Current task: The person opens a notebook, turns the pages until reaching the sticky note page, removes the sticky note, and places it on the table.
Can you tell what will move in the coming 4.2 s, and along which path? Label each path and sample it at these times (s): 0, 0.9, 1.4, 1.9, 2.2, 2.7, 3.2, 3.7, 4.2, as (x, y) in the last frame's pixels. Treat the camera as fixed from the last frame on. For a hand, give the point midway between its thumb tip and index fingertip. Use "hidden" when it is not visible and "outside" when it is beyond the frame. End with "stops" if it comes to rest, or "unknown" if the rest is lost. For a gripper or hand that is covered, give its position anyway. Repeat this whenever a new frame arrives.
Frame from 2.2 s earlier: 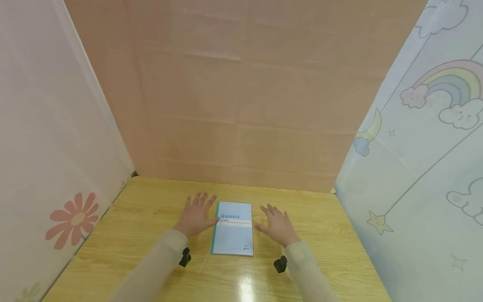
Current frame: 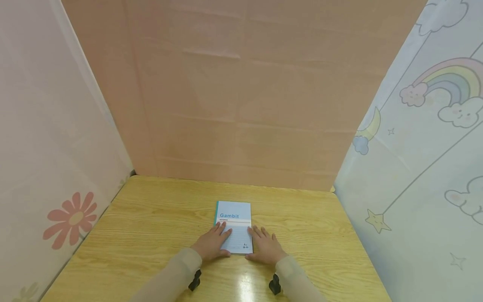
light blue notebook: (232, 227) (232, 227) (233, 226) (232, 226) (231, 227) (229, 227) (221, 225) (214, 225) (214, 226)
left hand: (234, 246) (234, 246) (234, 242) (228, 235) (229, 234) (214, 225) (200, 226) (197, 243) (197, 245)

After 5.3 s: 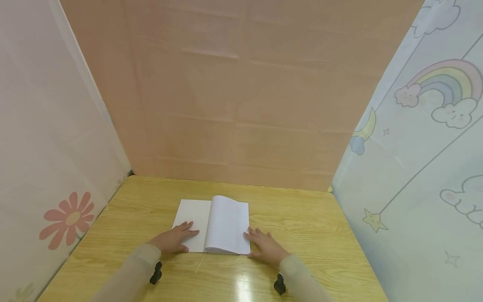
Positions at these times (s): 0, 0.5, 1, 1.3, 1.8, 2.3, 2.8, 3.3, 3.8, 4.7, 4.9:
left hand: (195, 245) (195, 244) (195, 244) (194, 244) (195, 242) (238, 230) (238, 250) (237, 242) (218, 223) (192, 240) (191, 237)

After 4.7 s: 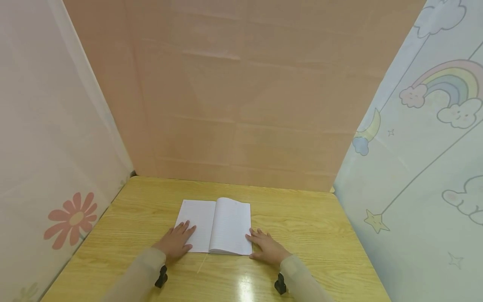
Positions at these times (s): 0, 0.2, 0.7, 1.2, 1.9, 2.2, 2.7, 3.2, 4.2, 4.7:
left hand: (194, 240) (193, 238) (235, 235) (245, 253) (241, 243) (231, 229) (195, 238) (188, 246) (240, 244) (239, 251)

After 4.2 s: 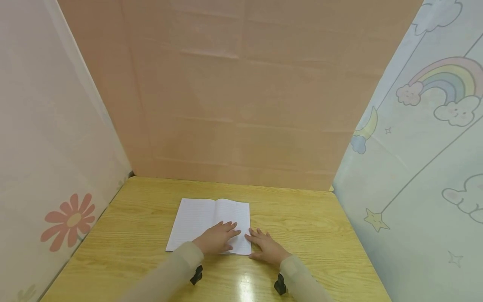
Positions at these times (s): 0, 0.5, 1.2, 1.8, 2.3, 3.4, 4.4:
left hand: (239, 244) (239, 251) (238, 251) (235, 243) (216, 229) (194, 244) unknown

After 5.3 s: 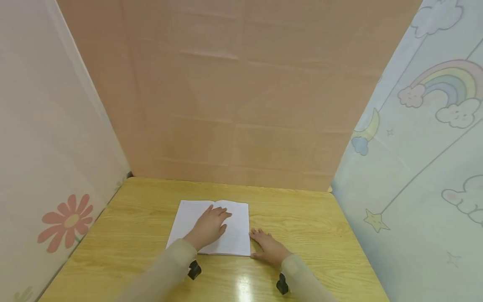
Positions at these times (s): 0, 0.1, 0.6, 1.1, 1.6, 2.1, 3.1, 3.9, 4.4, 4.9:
left hand: (231, 224) (240, 228) (246, 251) (246, 250) (243, 241) (244, 236) (234, 230) (190, 235) (186, 241) (190, 237)

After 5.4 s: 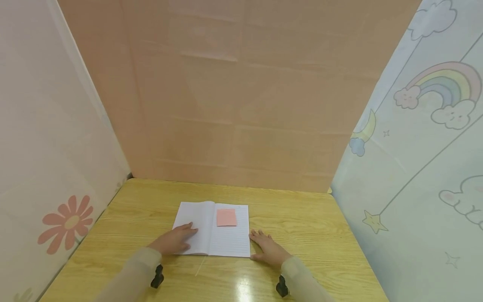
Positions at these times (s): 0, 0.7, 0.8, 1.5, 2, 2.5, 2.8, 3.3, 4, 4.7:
right hand: (253, 249) (253, 249) (253, 249) (248, 226) (237, 219) (236, 225) (236, 225) (236, 219) stops

